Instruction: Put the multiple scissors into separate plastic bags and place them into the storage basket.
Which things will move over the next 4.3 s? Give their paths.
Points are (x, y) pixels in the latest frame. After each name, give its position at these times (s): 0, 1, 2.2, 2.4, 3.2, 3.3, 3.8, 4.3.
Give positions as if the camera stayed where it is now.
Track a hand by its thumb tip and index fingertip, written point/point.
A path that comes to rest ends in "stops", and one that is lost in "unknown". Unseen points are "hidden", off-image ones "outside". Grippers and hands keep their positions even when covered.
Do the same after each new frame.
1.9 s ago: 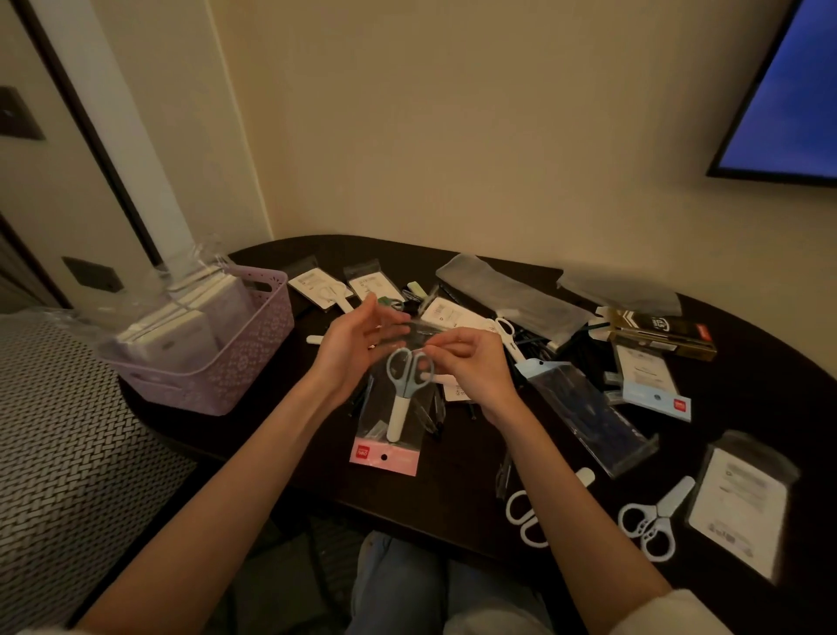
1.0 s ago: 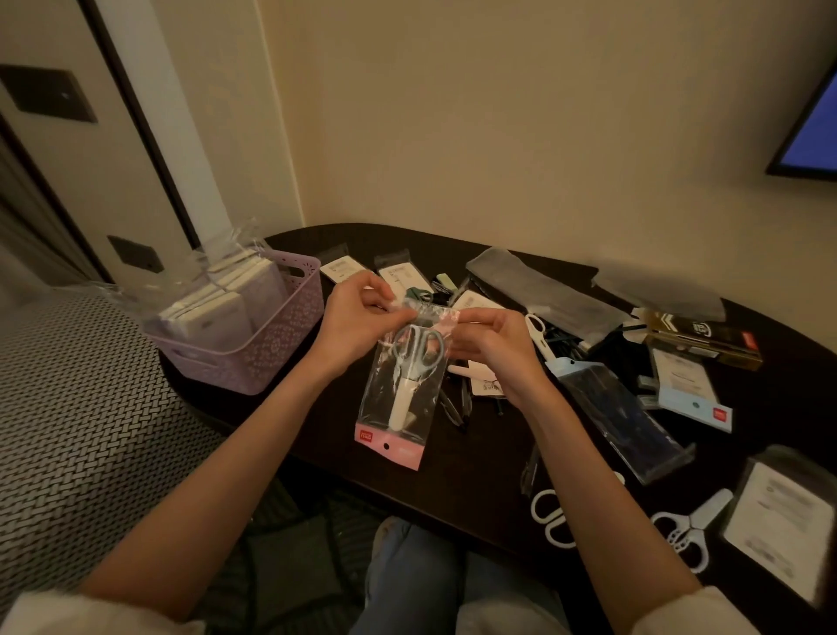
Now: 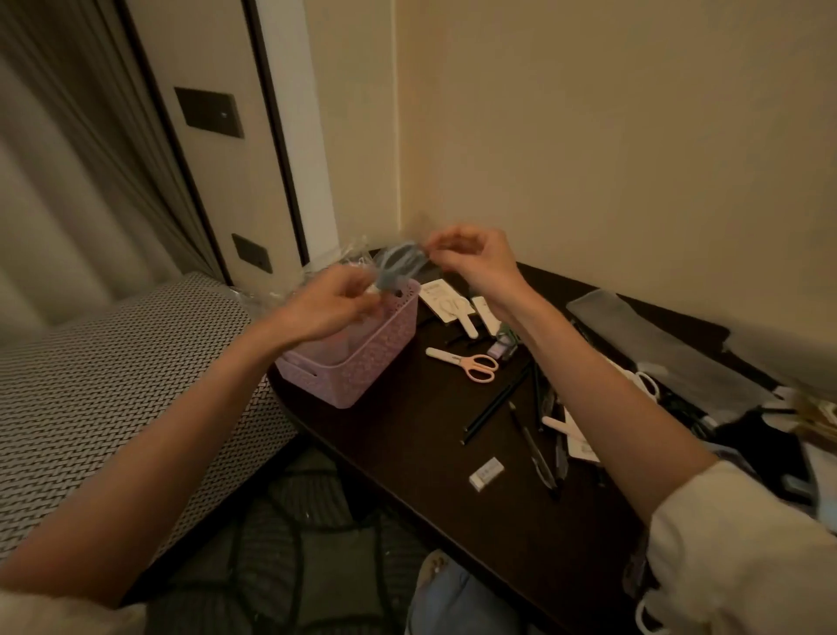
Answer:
blue scissors in clear bag with pink header: (386, 278) (357, 343) hidden hidden hidden hidden hidden hidden
pink scissors with white blade cap: (464, 363) (464, 363) (464, 363) (477, 368) (526, 377) (546, 384) (667, 374) (725, 373)
left hand: (377, 294)/(392, 294) (343, 309)/(305, 270) (428, 314)/(431, 299) (472, 355)/(474, 343) (512, 372)/(515, 365) (531, 376)/(533, 370) (567, 320)/(545, 287) (556, 320)/(561, 327)
right hand: (432, 256)/(427, 245) (376, 321)/(367, 295) (512, 347)/(503, 346) (553, 384)/(541, 379) (589, 412)/(586, 378) (577, 405)/(582, 359) (684, 369)/(681, 359) (749, 377)/(752, 365)

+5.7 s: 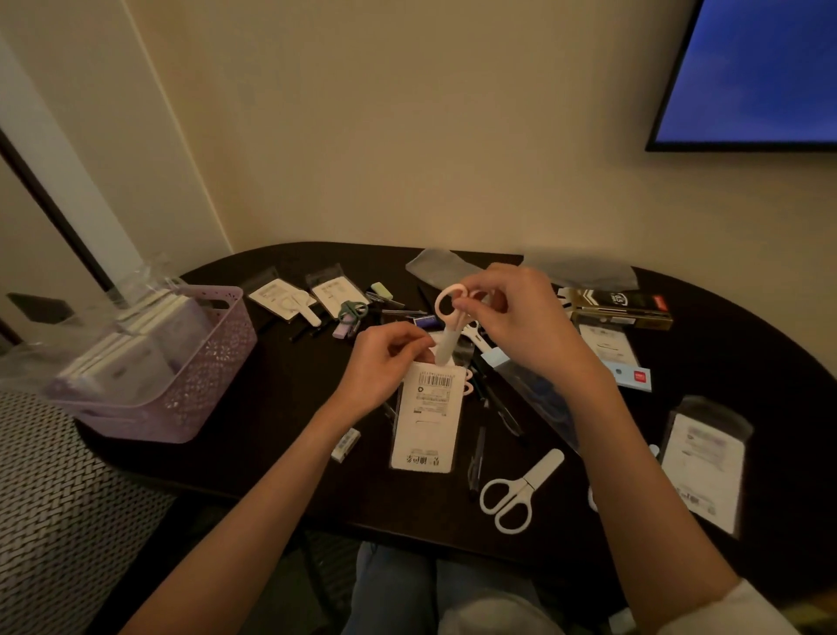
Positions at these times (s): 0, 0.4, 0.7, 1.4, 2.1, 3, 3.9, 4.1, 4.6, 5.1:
pink scissors with white blade cap: (455, 323) (454, 319) (447, 318) (433, 330) (402, 363) hidden hidden hidden hidden hidden
clear plastic bag with white barcode card: (428, 414) (411, 413) (413, 411) (398, 434) (410, 405) (411, 412) (418, 428) (403, 422) (297, 387) (129, 322)
left hand: (425, 339)/(432, 338) (422, 339)/(432, 336) (414, 335)/(424, 330) (398, 359)/(403, 346) (391, 346)/(398, 337) (390, 364)/(398, 358) (403, 394)/(391, 373) (384, 385)/(364, 364) (285, 350)/(293, 337) (144, 252)/(142, 281)
right hand: (454, 297)/(447, 294) (453, 293)/(447, 286) (445, 290)/(441, 286) (432, 301)/(432, 299) (399, 362)/(398, 350) (430, 375)/(418, 360) (427, 387)/(436, 369) (414, 383)/(412, 370) (320, 343)/(315, 331) (285, 327)/(279, 312)

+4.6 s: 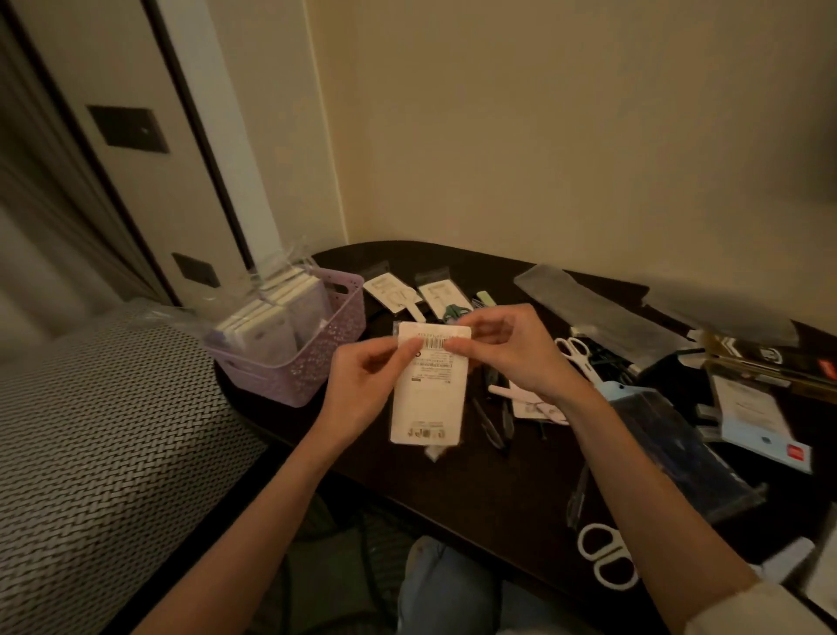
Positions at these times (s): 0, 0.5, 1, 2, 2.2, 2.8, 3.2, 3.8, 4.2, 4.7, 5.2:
clear plastic bag with white barcode card: (430, 384) (293, 298) (299, 342) hidden hidden hidden hidden hidden hidden hidden hidden
small white scissors: (407, 301) (407, 301) (407, 301) (415, 310) (412, 310) (424, 296) (471, 291) (508, 303) (523, 322) (560, 396) (576, 401)
clear plastic bag with white barcode card: (388, 289) (388, 289) (388, 289) (388, 289) (388, 289) (388, 289) (388, 289) (387, 277) (455, 290) (502, 389) (521, 421)
left hand: (417, 345)/(427, 335) (307, 236)/(300, 261) (308, 312)/(309, 324) (413, 312)/(411, 307) (418, 317)/(410, 319) (428, 303)/(423, 307) (434, 280)/(430, 284) (400, 287)/(375, 283) (456, 296)/(451, 285) (500, 398)/(495, 371) (530, 425)/(507, 359)
right hand: (449, 344)/(445, 332) (410, 322)/(406, 307) (408, 375)/(408, 346) (458, 347)/(474, 302) (464, 329)/(476, 288) (457, 279)/(467, 275) (478, 269)/(474, 275) (520, 281)/(518, 282) (541, 288)/(528, 296) (558, 357)/(568, 348) (570, 376)/(583, 367)

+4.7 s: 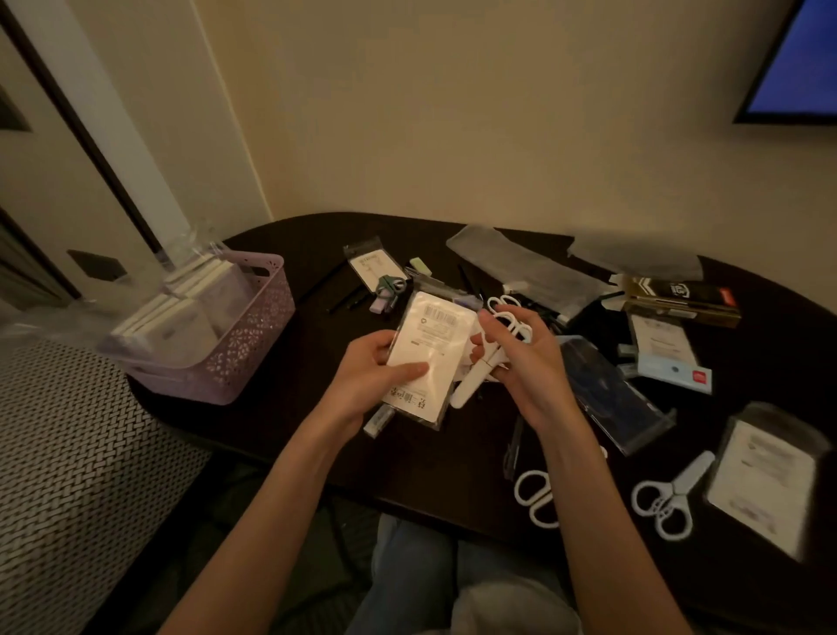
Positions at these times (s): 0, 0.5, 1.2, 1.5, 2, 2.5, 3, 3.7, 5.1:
small white scissors: (492, 354) (508, 362) (496, 359) (531, 300) (492, 302) (457, 331) (435, 336) hidden hidden
clear plastic bag with white barcode card: (429, 356) (449, 387) (440, 375) (415, 379) (429, 378) (439, 380) (433, 379) (422, 388) (422, 424)
left hand: (427, 366)/(421, 339) (457, 389)/(430, 325) (463, 391)/(446, 317) (439, 390)/(424, 325) (452, 394)/(437, 329) (464, 397)/(434, 315) (467, 394)/(402, 312) (396, 355)/(403, 342) (395, 356)/(406, 353)
right hand: (478, 318)/(490, 307) (491, 335)/(501, 324) (481, 326)/(487, 318) (553, 267)/(544, 263) (508, 268)/(499, 266) (445, 317)/(451, 306) (431, 331)/(435, 323) (418, 339)/(417, 331) (452, 364)/(444, 355)

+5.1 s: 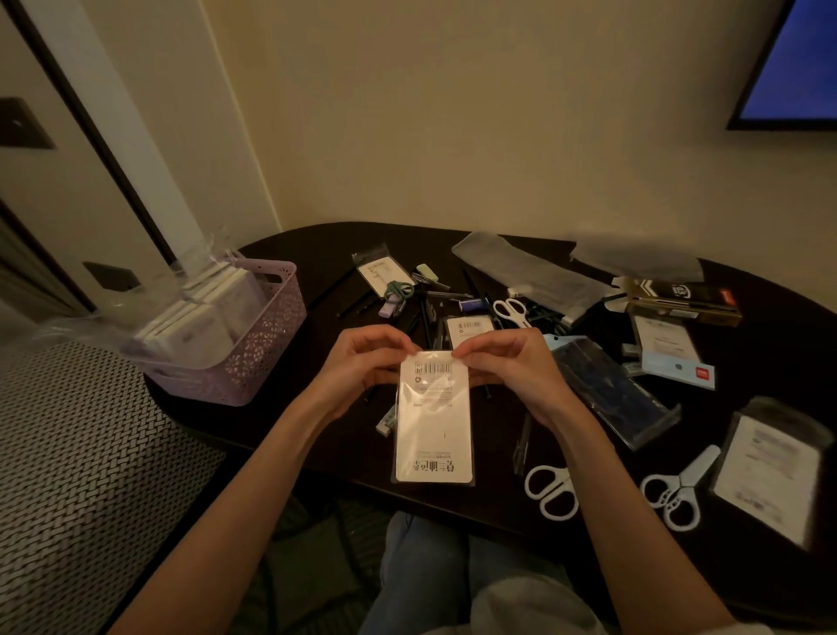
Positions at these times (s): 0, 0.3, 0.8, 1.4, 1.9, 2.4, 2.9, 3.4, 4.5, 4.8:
clear plastic bag with white barcode card: (434, 418) (438, 420) (444, 403) (420, 385) (351, 339) (269, 274) (229, 322) (223, 346) hidden hidden
left hand: (407, 354)/(417, 351) (426, 354)/(421, 362) (423, 361)/(411, 344) (398, 353)/(395, 338) (320, 315)/(322, 305) (239, 227)/(246, 225) (236, 272)/(234, 295) (238, 315)/(225, 321) (340, 293)/(342, 276) (349, 295)/(350, 282)
right hand: (462, 360)/(454, 352) (462, 367)/(453, 367) (449, 365)/(466, 347) (426, 351)/(438, 324) (372, 303)/(364, 285) (306, 260)/(314, 229) (310, 317)/(304, 294) (304, 330)/(289, 307) (424, 307)/(397, 292) (413, 303)/(391, 290)

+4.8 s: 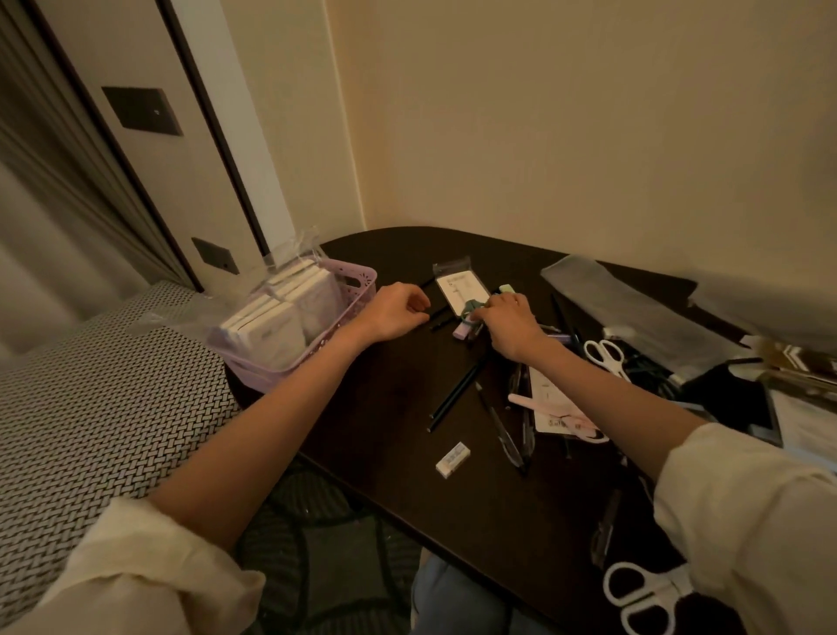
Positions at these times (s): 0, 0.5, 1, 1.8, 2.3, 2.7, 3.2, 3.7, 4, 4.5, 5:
green scissors with white blade cap: (472, 309) (487, 285) (561, 277) (584, 313) (571, 346) (538, 340) (565, 317) (580, 297) (556, 323) (530, 330) hidden
clear plastic bag with white barcode card: (462, 288) (462, 288) (471, 289) (503, 353) (508, 400) (509, 386) (496, 369) (485, 354) (501, 366) (524, 376) (519, 381)
left hand: (427, 314)/(430, 298) (437, 288)/(432, 291) (470, 293)/(442, 289) (496, 348)/(502, 335) (508, 394)/(511, 355) (541, 413)/(509, 323) (513, 390)/(516, 316) (500, 373)/(496, 300) (524, 383)/(517, 307) (557, 387)/(517, 310) (555, 394)/(493, 323)
right hand: (493, 329)/(470, 311) (506, 285)/(502, 278) (571, 291)/(569, 282) (556, 317)/(573, 310) (556, 348)/(550, 351) (541, 345)/(536, 346) (556, 325)/(559, 327) (626, 267)/(596, 278) (570, 292)/(556, 308) (535, 309)/(542, 305) (521, 341)/(522, 339)

